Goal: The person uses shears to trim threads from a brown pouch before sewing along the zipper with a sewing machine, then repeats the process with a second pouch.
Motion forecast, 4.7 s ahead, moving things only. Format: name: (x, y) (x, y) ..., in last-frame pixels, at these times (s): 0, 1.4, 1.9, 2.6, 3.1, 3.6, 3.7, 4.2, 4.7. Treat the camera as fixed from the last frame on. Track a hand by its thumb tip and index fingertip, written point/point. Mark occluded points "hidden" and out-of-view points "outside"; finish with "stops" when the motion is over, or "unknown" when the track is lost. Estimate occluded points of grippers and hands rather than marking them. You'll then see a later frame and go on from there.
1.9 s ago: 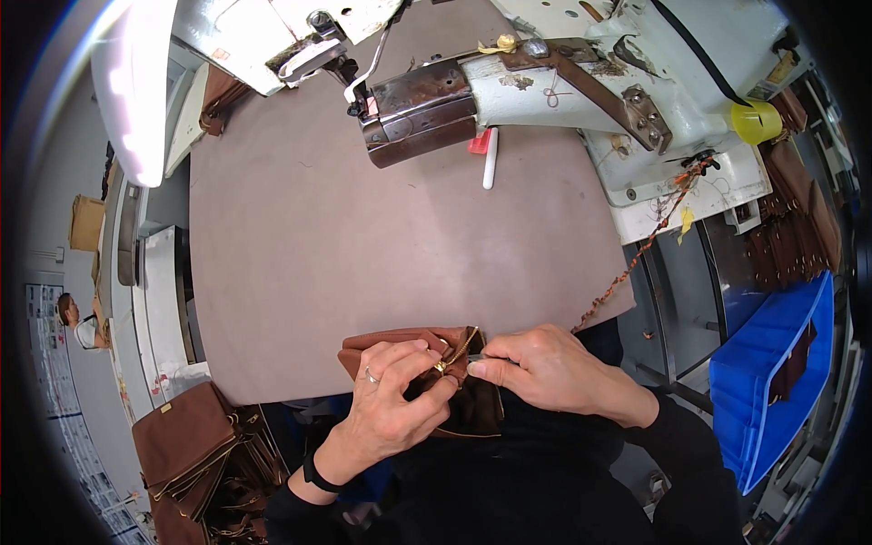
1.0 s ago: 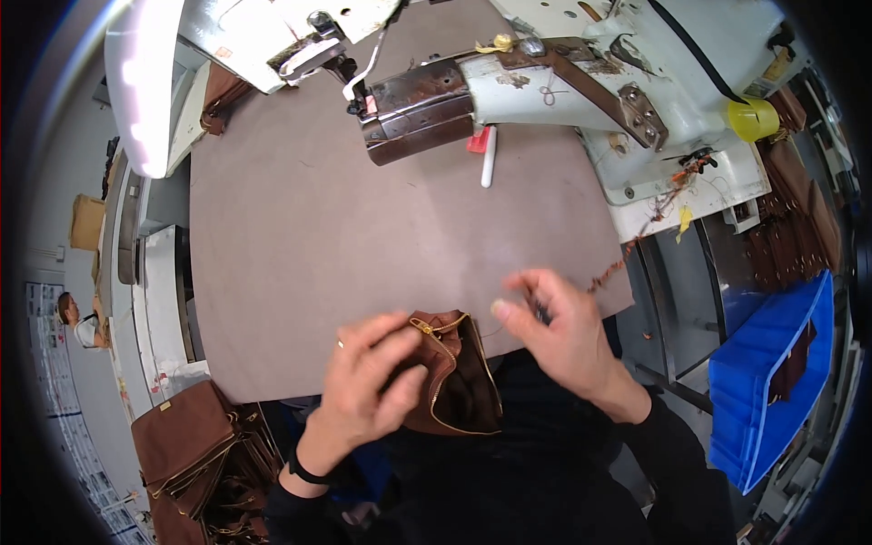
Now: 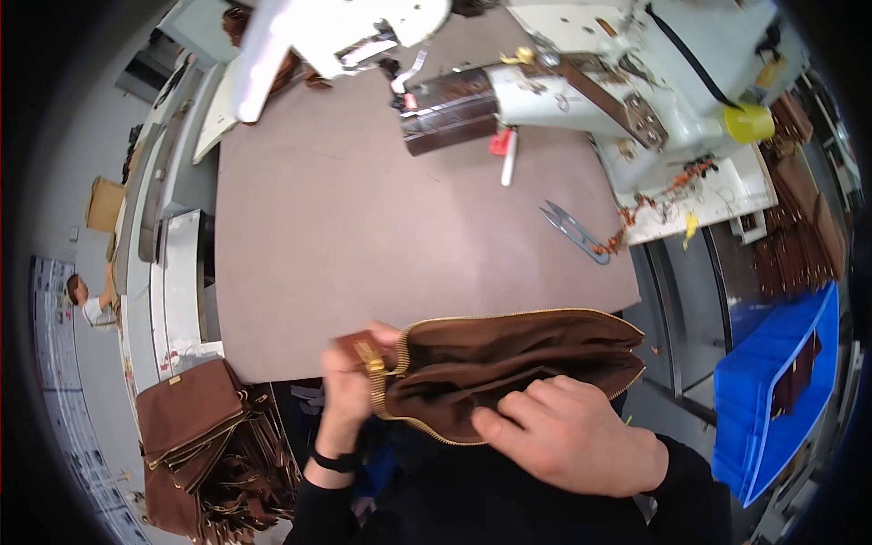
brown zippered pouch: (497, 365) (491, 397) (488, 402) (531, 381) (489, 428) (484, 436) (465, 433) (502, 421) (490, 396)
left hand: (371, 356)/(390, 337) (329, 364)/(392, 425) (335, 355)/(398, 390) (417, 341)/(486, 296) (454, 410)/(496, 325) (411, 448)/(481, 382) (332, 468)/(424, 415) (353, 373)/(425, 380) (446, 410)/(451, 374)
right hand: (508, 437)/(496, 421) (485, 464)/(472, 425) (489, 462)/(487, 451) (444, 388)/(477, 350) (485, 416)/(484, 377) (499, 425)/(502, 375) (512, 409)/(517, 368) (585, 417)/(602, 351) (539, 399)/(547, 382)

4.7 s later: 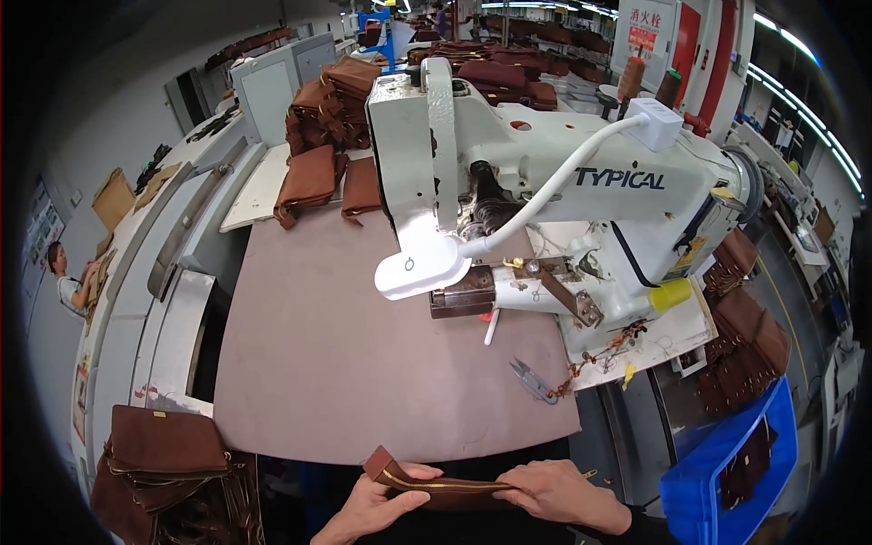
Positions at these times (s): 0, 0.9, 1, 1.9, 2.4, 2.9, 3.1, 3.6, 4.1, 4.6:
brown zippered pouch: (461, 490) (471, 480) (470, 479) (465, 478) (439, 448) (429, 458) (429, 457) (429, 463) (441, 470) (444, 463)
left hand: (427, 496)/(432, 471) (448, 496)/(452, 469) (448, 497)/(452, 468) (442, 485)/(449, 474) (431, 461)/(437, 431) (425, 400)/(425, 377) (424, 411)/(416, 387) (418, 415)/(424, 413) (431, 434)/(442, 409) (427, 437)/(432, 416)
right hand: (499, 496)/(505, 485) (512, 495)/(515, 482) (512, 494)/(515, 479) (472, 495)/(485, 487) (471, 479)/(476, 463) (439, 412)/(439, 392) (435, 393)/(428, 386) (442, 385)/(435, 407) (429, 463)/(457, 411) (440, 438)/(442, 427)

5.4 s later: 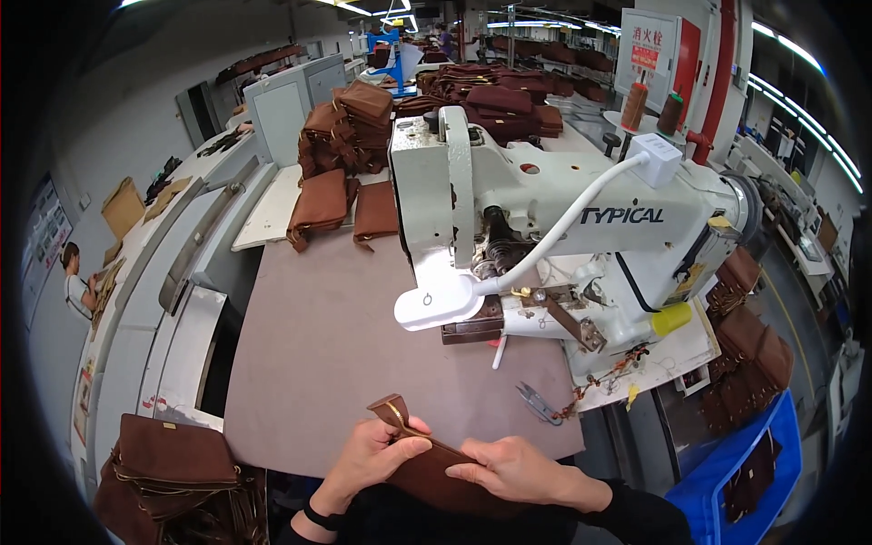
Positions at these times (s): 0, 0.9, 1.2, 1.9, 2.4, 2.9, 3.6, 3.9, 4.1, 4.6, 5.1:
brown zippered pouch: (439, 471) (424, 466) (412, 456) (332, 182) (377, 200) (371, 210) stops
brown zippered pouch: (176, 450) (176, 450) (176, 450) (176, 450) (176, 450) (176, 450) (176, 450) (176, 450) (176, 450) (176, 447) (316, 400)
left hand: (425, 443)/(424, 433) (367, 402)/(374, 417) (349, 405)/(358, 414) (286, 193)/(299, 194) (386, 213)/(387, 220) (328, 230)/(340, 229) (291, 249)/(307, 245) (295, 262)/(306, 265) (227, 361)/(226, 358) (133, 446)/(121, 450) (218, 405)/(220, 394)
right hand: (452, 473)/(474, 464) (471, 461)/(486, 463) (479, 431)/(483, 437) (505, 421)/(510, 422) (506, 422)/(509, 418) (403, 406)/(364, 412) (385, 442)/(353, 446) (375, 471)/(369, 483) (426, 454)/(422, 460) (446, 443)/(444, 450) (442, 444)/(437, 435)

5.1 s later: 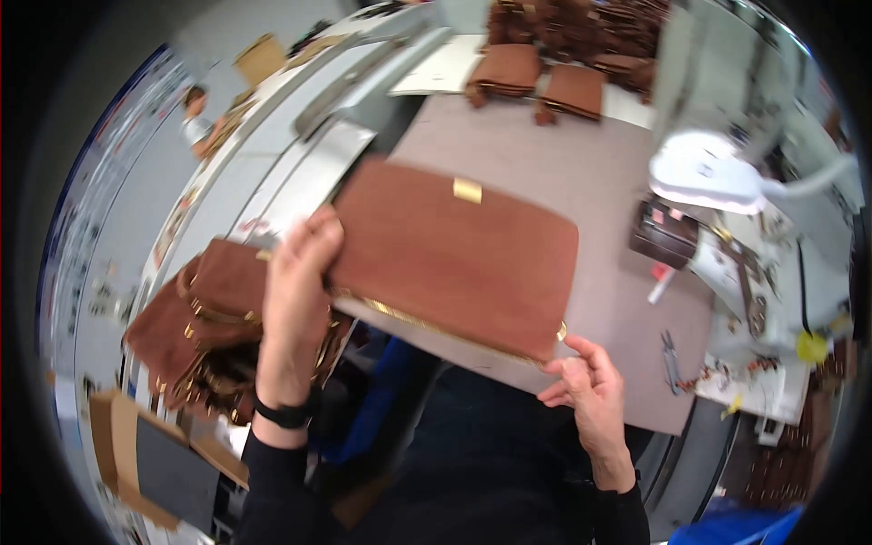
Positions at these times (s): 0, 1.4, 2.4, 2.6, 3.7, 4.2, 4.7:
brown zippered pouch: (452, 259) (531, 313) (539, 334) (548, 349) (553, 348) (560, 335) (562, 318)
left hand: (336, 228)/(342, 218) (538, 368)/(546, 364) (571, 373)/(568, 362) (578, 383)/(573, 370) (592, 371)/(589, 361) (601, 355)/(590, 344) (619, 286)/(610, 274)
right hand: (571, 360)/(566, 347) (574, 338)/(582, 315) (569, 401)/(558, 409) (580, 409)/(568, 415) (595, 414)/(592, 411) (598, 391)/(599, 391) (604, 334)/(608, 338)

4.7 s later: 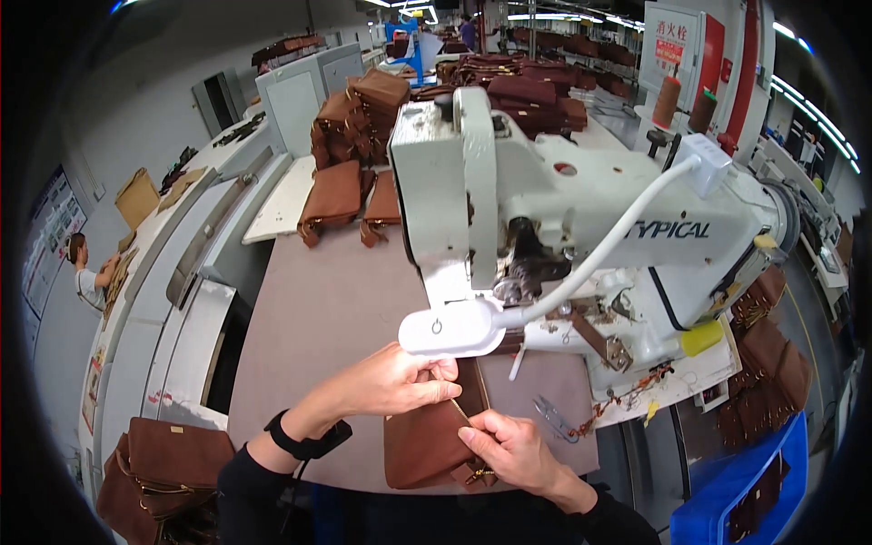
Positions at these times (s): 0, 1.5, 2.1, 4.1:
brown zippered pouch: (433, 425) (431, 398) (442, 369) (427, 376)
left hand: (455, 395)/(447, 385) (440, 322)/(436, 322) (435, 333)/(435, 330) (446, 314)/(447, 309)
right hand: (463, 434)/(472, 433) (466, 373)/(466, 375) (458, 366)/(454, 370) (768, 149)/(778, 168)

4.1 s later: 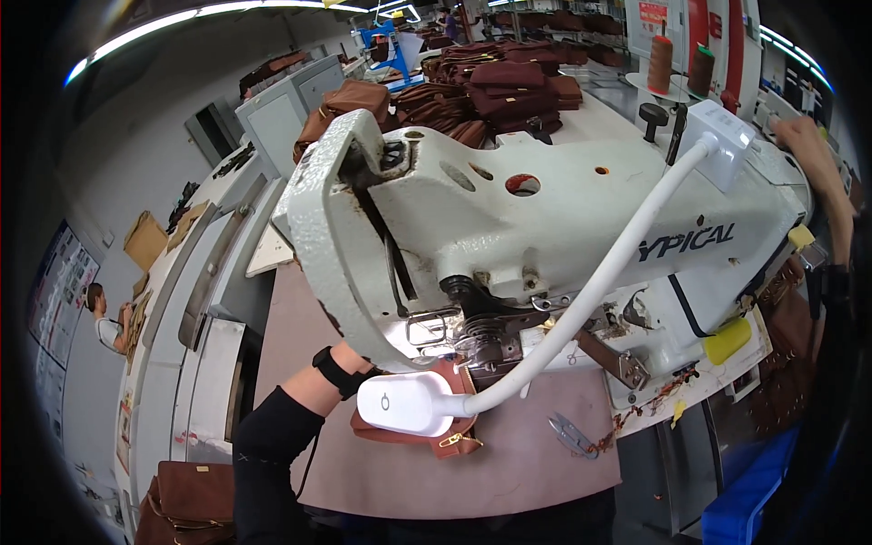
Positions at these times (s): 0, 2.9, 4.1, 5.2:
left hand: (442, 340)/(444, 332) (421, 360)/(430, 346) (417, 443)/(445, 420) (434, 442)/(460, 416)
right hand: (779, 106)/(793, 127) (841, 263)/(832, 246) (475, 391)/(456, 395) (468, 401)/(456, 405)

